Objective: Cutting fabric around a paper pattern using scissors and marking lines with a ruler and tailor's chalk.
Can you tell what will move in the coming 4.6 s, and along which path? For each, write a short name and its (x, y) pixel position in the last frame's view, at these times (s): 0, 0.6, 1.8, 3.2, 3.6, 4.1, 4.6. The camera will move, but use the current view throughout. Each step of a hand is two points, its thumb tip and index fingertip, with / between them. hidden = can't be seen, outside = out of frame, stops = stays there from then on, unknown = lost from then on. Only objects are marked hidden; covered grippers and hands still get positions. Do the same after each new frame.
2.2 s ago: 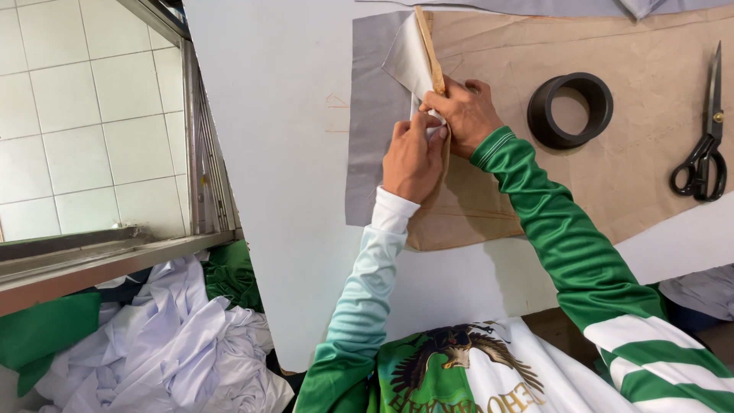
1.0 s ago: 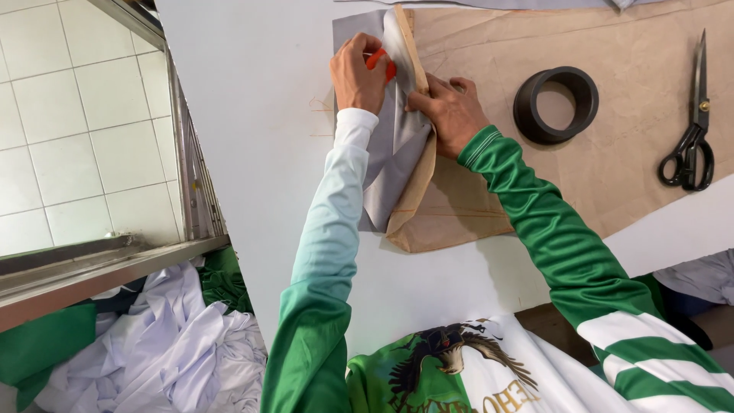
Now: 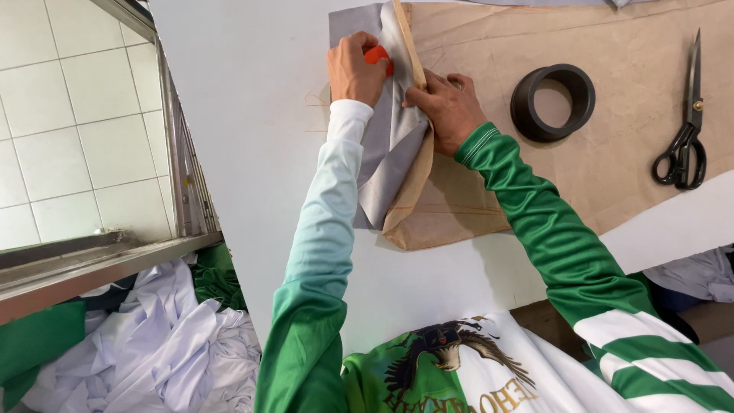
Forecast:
red tailor's chalk: (380, 59) (380, 78) (314, 208) hidden hidden (369, 264) (418, 226)
wooden ruler: hidden hidden hidden (403, 104) (402, 111) (433, 110) (390, 126)
brown paper pattern: (580, 126) (581, 123) (585, 127) (580, 122) (575, 110) stops
grey cut fabric piece: (387, 135) (383, 138) (370, 119) (338, 104) hidden hidden hidden
left hand: (378, 60)/(379, 48) (381, 80)/(381, 64) (311, 207)/(312, 197) (350, 11)/(340, 20) (334, 79)/(325, 77) (385, 255)/(375, 229) (424, 230)/(404, 221)
right hand: (424, 126)/(410, 104) (423, 124)/(410, 104) (421, 112)/(408, 50) (392, 146)/(411, 128) (394, 154)/(420, 153) (471, 155)/(477, 141) (445, 164)/(433, 155)

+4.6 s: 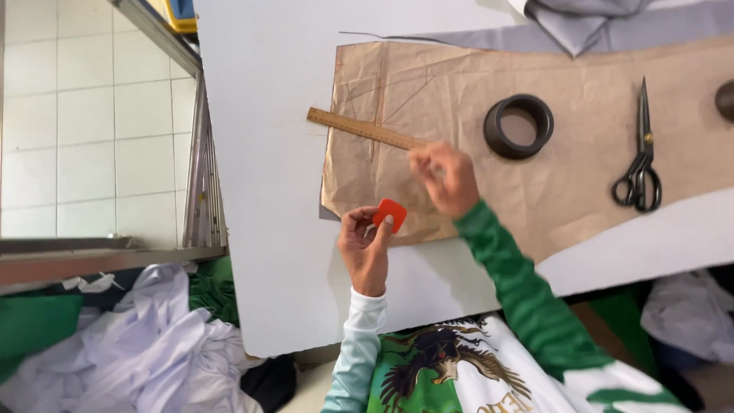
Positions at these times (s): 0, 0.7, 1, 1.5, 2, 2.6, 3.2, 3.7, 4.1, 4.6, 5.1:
red tailor's chalk: (390, 216) (448, 144) (455, 139) (472, 127) (548, 127) (542, 133) (541, 133) (559, 118) (621, 38) (673, 7) outside
large black ring weight: (518, 126) (518, 126) (518, 126) (518, 126) (518, 127) (516, 126) (515, 124) (535, 107) (606, 15) outside outside
left hand: (395, 219)/(378, 211) (391, 138)/(369, 124) (396, 141)/(367, 128) (398, 141)/(364, 125) (394, 138)/(364, 122) (394, 137)/(371, 119) (394, 138)/(371, 120) (416, 138)/(386, 114) (412, 140)/(383, 118) (415, 141)/(388, 118) (410, 142)/(381, 122)
right hand: (417, 164)/(407, 156) (433, 165)/(437, 136) (443, 152)/(436, 136) (447, 132)/(445, 115) (507, 154)/(535, 83) (501, 153)/(532, 88) (499, 152)/(531, 87) (517, 131)/(548, 76) (580, 35)/outside (620, 4)/outside (720, 78)/outside

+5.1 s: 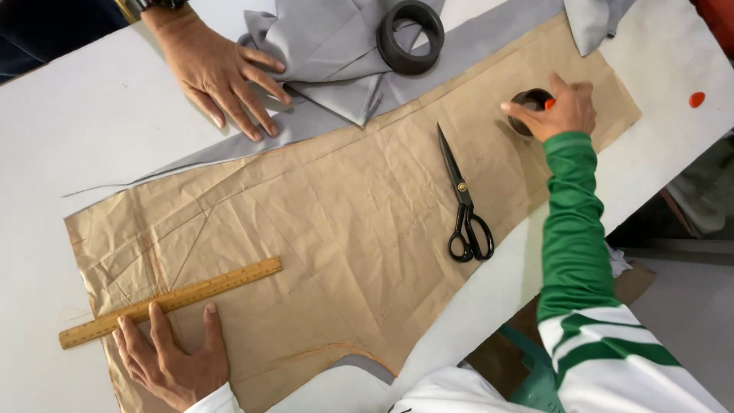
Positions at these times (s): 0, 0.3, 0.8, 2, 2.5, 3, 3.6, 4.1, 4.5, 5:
red tailor's chalk: (549, 104) (552, 118) (604, 220) (571, 88) hidden hidden (132, 179) (113, 195) (88, 172) (149, 204)
small black ring weight: (532, 112) (540, 115) (598, 214) hidden hidden hidden hidden hidden hidden hidden
black tailor's scissors: (463, 198) (463, 198) (463, 198) (553, 73) outside hidden hidden hidden hidden (317, 204)
left hand: (206, 306)/(151, 307) (206, 308)/(152, 310) (210, 304)/(154, 307) (206, 311)/(155, 308) (203, 316)/(147, 319) (200, 310)/(145, 312) (183, 320)/(135, 319) (184, 320)/(138, 319) (185, 319)/(138, 318) (193, 313)/(145, 316)
right hand: (504, 103)/(554, 73) (521, 117)/(555, 102) (573, 202)/(615, 203) (547, 93)/(560, 83) (497, 7)/outside (353, 95)/(329, 68) (136, 173)/(149, 168) (112, 197)/(129, 184) (90, 179)/(94, 174) (151, 207)/(151, 197)

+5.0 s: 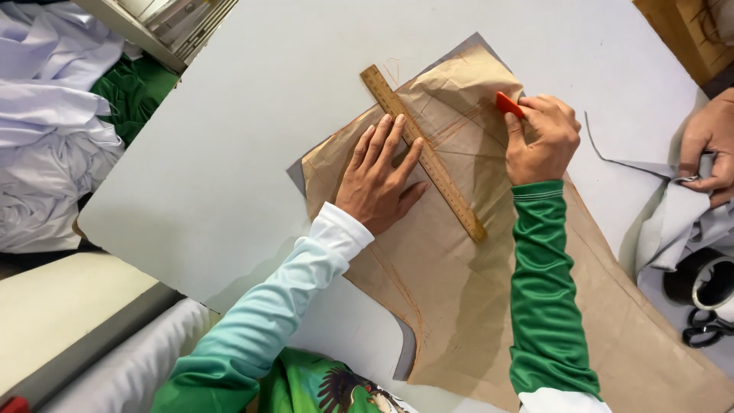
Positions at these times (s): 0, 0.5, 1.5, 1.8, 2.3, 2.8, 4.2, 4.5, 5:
red tailor's chalk: (509, 106) (531, 82) (456, 95) (435, 97) (417, 89) (437, 98) (522, 126) (550, 98) (511, 103)
brown paper pattern: (533, 293) (530, 294) (508, 289) (495, 284) (473, 276) (473, 281) (482, 281) (506, 294) (475, 289)
grey cut fabric piece: (473, 46) (473, 46) (473, 46) (473, 46) (473, 46) (473, 46) (473, 46) (467, 66) (462, 140)
left hand: (430, 183)/(420, 143) (429, 183)/(421, 144) (425, 174)/(415, 138) (415, 168)/(409, 132) (411, 163)/(407, 130) (417, 165)/(412, 138) (412, 164)/(412, 136) (423, 178)/(418, 137) (422, 178)/(413, 140)
right hand: (508, 108)/(517, 105) (534, 88)/(524, 81) (459, 97)/(451, 105) (437, 103)/(437, 104) (418, 96)/(421, 71) (438, 109)/(433, 88) (531, 125)/(517, 116) (521, 98)/(532, 91) (475, 116)/(469, 106)

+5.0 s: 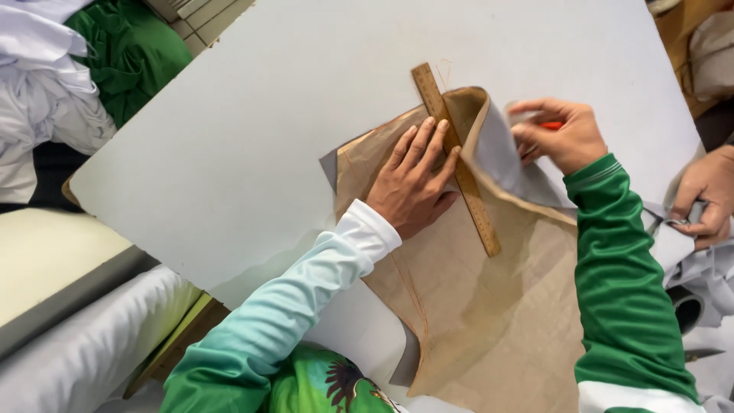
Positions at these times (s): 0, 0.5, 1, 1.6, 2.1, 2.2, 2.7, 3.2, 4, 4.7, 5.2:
red tailor's chalk: (552, 125) (512, 118) (510, 118) (507, 98) (485, 95) (482, 95) (471, 97) (470, 95) (554, 124) (624, 149) (528, 276)
wooden ruler: (458, 161) (458, 161) (458, 161) (458, 161) (458, 161) (458, 161) (458, 161) (458, 161) (458, 161) (458, 161) (470, 181)
grey cut fabric piece: (505, 155) (483, 165) (476, 163) (478, 158) (468, 159) (468, 158) (469, 157) (470, 158) (495, 169) (507, 164) (507, 164)
left hand: (456, 186)/(456, 146) (458, 183)/(451, 140) (454, 180)/(452, 133) (451, 174)/(453, 133) (457, 177)/(451, 132) (459, 178)/(451, 131) (460, 178)/(452, 131) (461, 176)/(452, 131) (449, 169)/(453, 135) (458, 177)/(456, 134) (451, 200)/(446, 175)
right hand: (513, 131)/(507, 120) (491, 136)/(475, 138) (482, 118)/(495, 101) (500, 97)/(500, 95) (477, 93)/(483, 96) (476, 92)/(483, 94) (463, 99)/(481, 86) (461, 100)/(474, 76) (485, 138)/(484, 118) (606, 151)/(611, 145) (515, 270)/(520, 263)

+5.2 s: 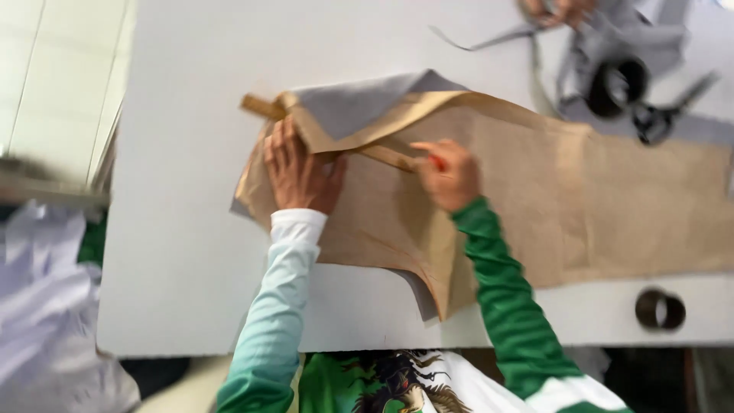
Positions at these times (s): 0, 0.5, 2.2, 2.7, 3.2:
wooden ruler: (342, 138) (414, 85) hidden hidden hidden
brown paper pattern: (516, 206) (482, 201) (493, 196) (495, 207) (533, 211)
left hand: (342, 161)/(324, 149) (338, 160)/(306, 131) (269, 158)/(216, 156) (250, 198)/(228, 198) (472, 222)/(473, 224)
right hand: (425, 167)/(421, 159) (445, 169)/(447, 157) unknown

